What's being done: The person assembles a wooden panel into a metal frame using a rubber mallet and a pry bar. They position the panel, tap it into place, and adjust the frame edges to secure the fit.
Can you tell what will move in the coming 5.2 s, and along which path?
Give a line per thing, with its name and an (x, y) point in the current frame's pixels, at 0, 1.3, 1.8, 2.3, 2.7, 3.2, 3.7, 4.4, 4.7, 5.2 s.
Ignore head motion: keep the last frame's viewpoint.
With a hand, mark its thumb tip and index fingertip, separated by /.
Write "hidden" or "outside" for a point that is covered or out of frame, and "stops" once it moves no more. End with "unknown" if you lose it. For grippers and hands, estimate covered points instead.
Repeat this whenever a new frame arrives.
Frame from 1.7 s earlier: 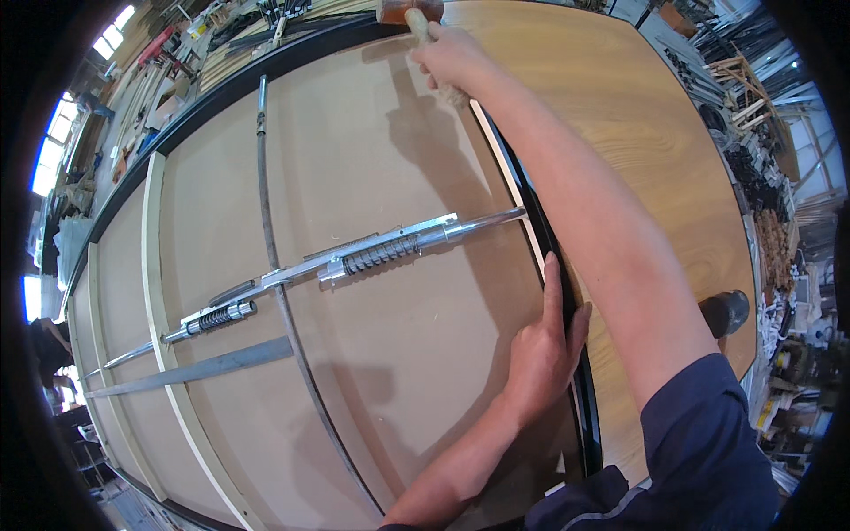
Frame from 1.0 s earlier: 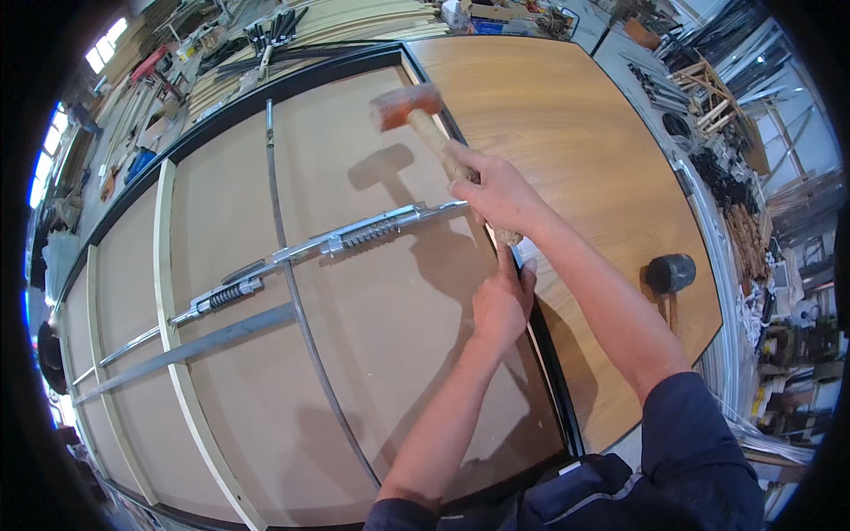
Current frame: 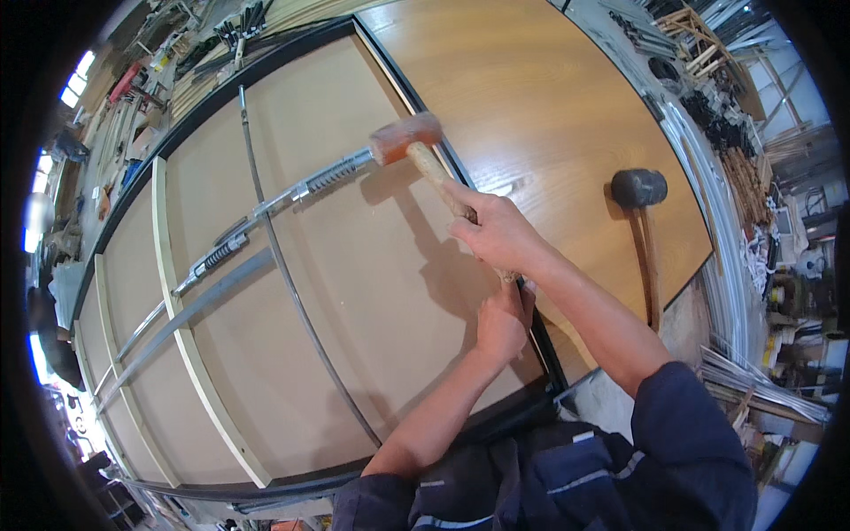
red rubber mallet with wooden handle: (425, 162) (494, 287) (479, 313) (523, 367) (512, 367) (518, 389) (496, 418) (537, 399) (531, 400) (522, 360)
left hand: (528, 292)/(516, 276) (533, 354)/(530, 335) (549, 346)/(546, 330) (476, 287)/(467, 291) (498, 212)/(471, 228) (495, 209)/(472, 229) (496, 208)/(474, 228) (497, 207)/(475, 227) (495, 205)/(476, 226) (500, 211)/(476, 230)
right hand: (458, 229)/(447, 188) (510, 342)/(489, 307) (518, 364)/(507, 321) (547, 438)/(548, 392) (526, 434)/(525, 395) (531, 458)/(529, 421) (540, 466)/(541, 432) (549, 464)/(557, 428) (538, 468)/(544, 432) (530, 430)/(534, 393)

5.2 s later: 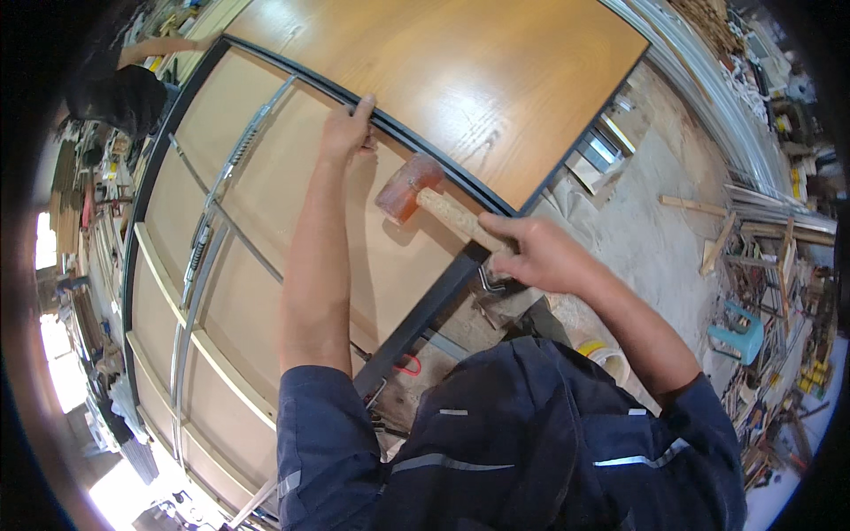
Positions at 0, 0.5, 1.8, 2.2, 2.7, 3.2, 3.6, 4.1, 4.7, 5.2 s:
red rubber mallet with wooden handle: (433, 203) (402, 154) (230, 76) (216, 72) (214, 88) (230, 97) (440, 232) (452, 281) (453, 291) (471, 283)
left hand: (374, 96)/(368, 123) (375, 121)/(382, 128) (446, 131)/(394, 120) (444, 128)/(392, 116) (443, 130)/(389, 118) (429, 127)/(385, 116) (418, 138)/(380, 118) (416, 137)/(368, 115) stops
right hand: (485, 280)/(471, 236) (479, 222)/(470, 172) (243, 87)/(243, 77) (228, 74)/(231, 69) (233, 79)/(237, 74) (279, 103)/(273, 83) (523, 312)/(502, 255) (532, 325)/(516, 287) (533, 354)/(512, 315) (550, 349)/(530, 307)

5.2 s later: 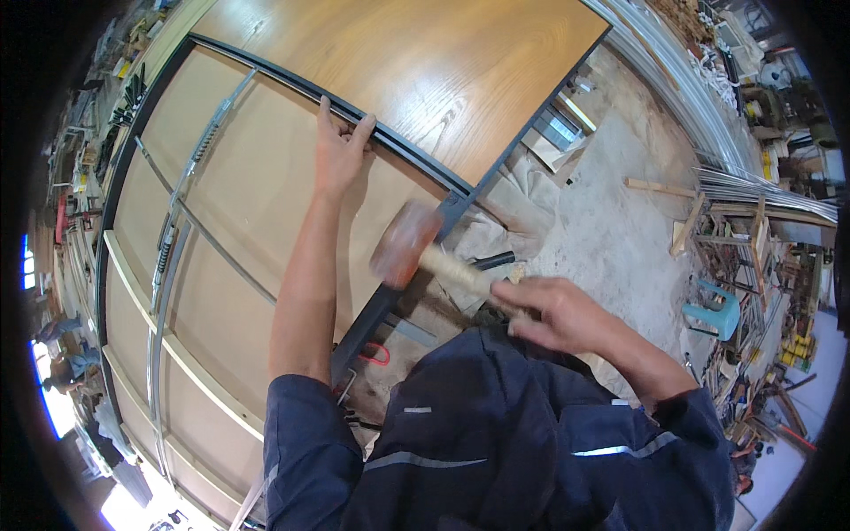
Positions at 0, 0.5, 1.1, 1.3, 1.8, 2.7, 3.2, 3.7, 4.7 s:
red rubber mallet with wooden handle: (434, 259) (460, 221) (580, 221) (564, 219) (559, 193) (564, 192) (578, 181) (593, 152) (411, 131)
left hand: (373, 115)/(323, 101) (371, 115)/(322, 101) (435, 169)/(385, 146) (449, 186)/(395, 160) (460, 213)/(396, 175) (436, 189)/(394, 171) (418, 185)/(386, 179) (425, 177)/(394, 169) (504, 197)/(478, 178)
right hand: (520, 322)/(497, 280) (533, 293)/(520, 246) (604, 298)/(604, 264) (606, 282)/(600, 250) (621, 239)/(602, 211) (624, 236)/(602, 206) (631, 231)/(612, 203) (647, 209)/(624, 183) (534, 122)/(493, 87)

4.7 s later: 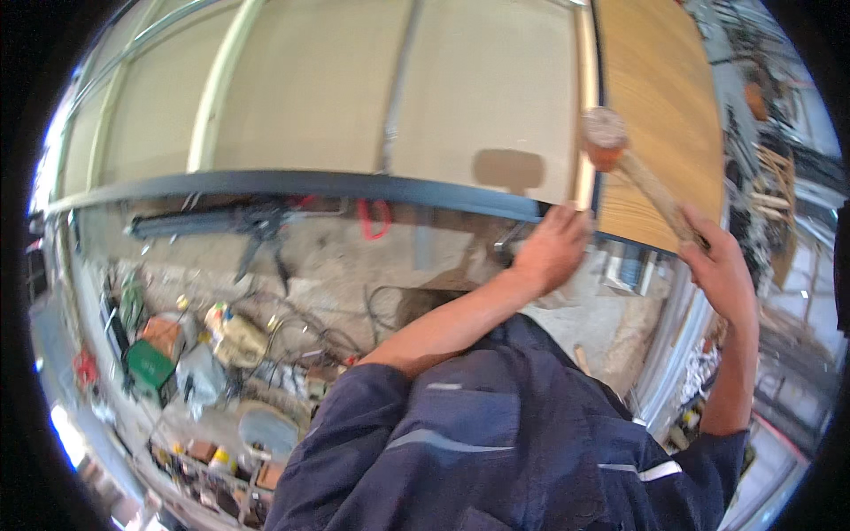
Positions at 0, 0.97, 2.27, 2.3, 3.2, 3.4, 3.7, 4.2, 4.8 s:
red rubber mallet with wooden handle: (627, 165) (660, 251) (586, 286) (588, 278) (603, 222) (614, 219) (613, 226) (562, 278) (654, 316)
left hand: (581, 256)/(584, 227) (414, 245)/(401, 236) (574, 165)/(584, 122) (575, 162)/(585, 118) (580, 148)/(586, 105) (580, 150)/(586, 107) (579, 146)/(584, 103) (581, 150)/(585, 123) (574, 189)/(567, 182)
right hand: (683, 251)/(682, 213) (640, 299)/(641, 268) (524, 350)/(551, 318) (524, 345)/(550, 312) (554, 313)/(575, 279) (548, 316)/(570, 277) (547, 306)/(572, 274) (500, 359)/(527, 325) (579, 362)/(591, 336)

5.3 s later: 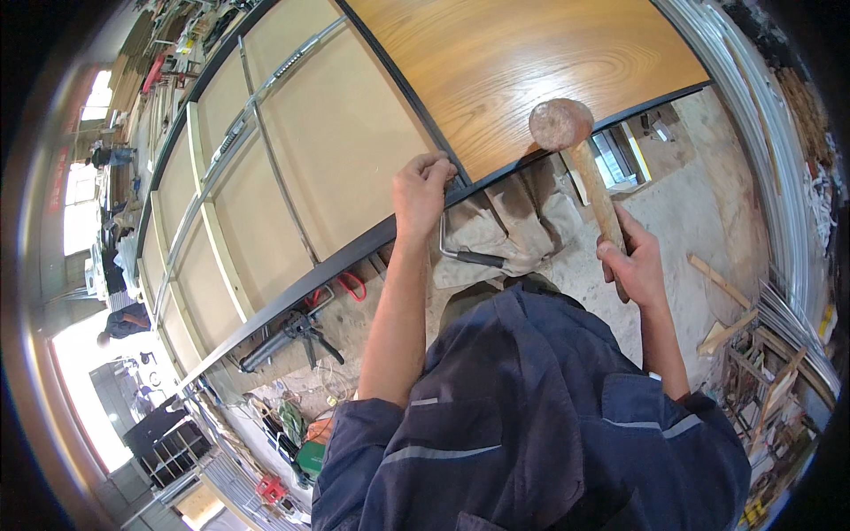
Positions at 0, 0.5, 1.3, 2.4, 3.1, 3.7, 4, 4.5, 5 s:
red rubber mallet with wooden handle: (579, 159) (594, 70) (573, 38) (585, 37) stops
left hand: (444, 159)/(445, 155) (463, 159)/(448, 155) (429, 207)/(429, 195) (374, 334)/(378, 329) (382, 331)/(383, 322) (406, 366)/(407, 363) (434, 405)/(441, 408) (466, 408)/(479, 409) (467, 410)/(473, 408)
right hand: (603, 248)/(603, 205) (626, 146)/(632, 114) (643, 132)/(641, 123) (493, 317)/(497, 304) (485, 308)/(489, 294) (453, 299)/(456, 284) (429, 297)/(432, 289) (419, 304)/(421, 300) (426, 302)/(428, 297)

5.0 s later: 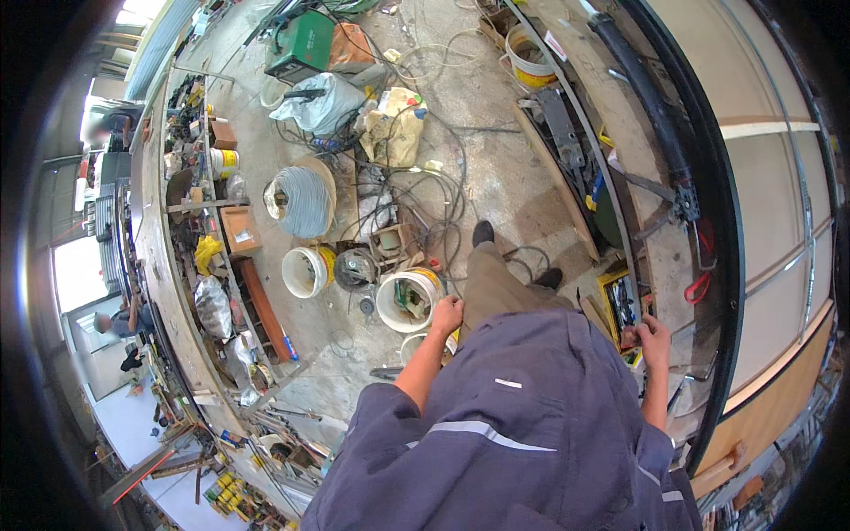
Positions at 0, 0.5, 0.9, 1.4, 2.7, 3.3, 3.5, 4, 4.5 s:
caulking gun with blue sealant tube: hidden hidden hidden (685, 246) (685, 246) (694, 235) (693, 227) (670, 220) (674, 219)
left hand: (460, 300)/(458, 303) (424, 258)/(422, 257) (419, 263)/(421, 260) (441, 260)/(442, 270) (454, 263)/(451, 273) (458, 264)/(456, 273) (460, 264)/(457, 273) (464, 267)/(461, 275) (465, 261)/(463, 267)
right hand: (639, 325)/(635, 319) (603, 329)/(604, 325) (599, 299)/(601, 299) (585, 294)/(583, 303) (668, 302)/(665, 308) (691, 285)/(682, 286) (685, 273)/(675, 273) (643, 249)/(629, 256) (569, 291)/(570, 294)

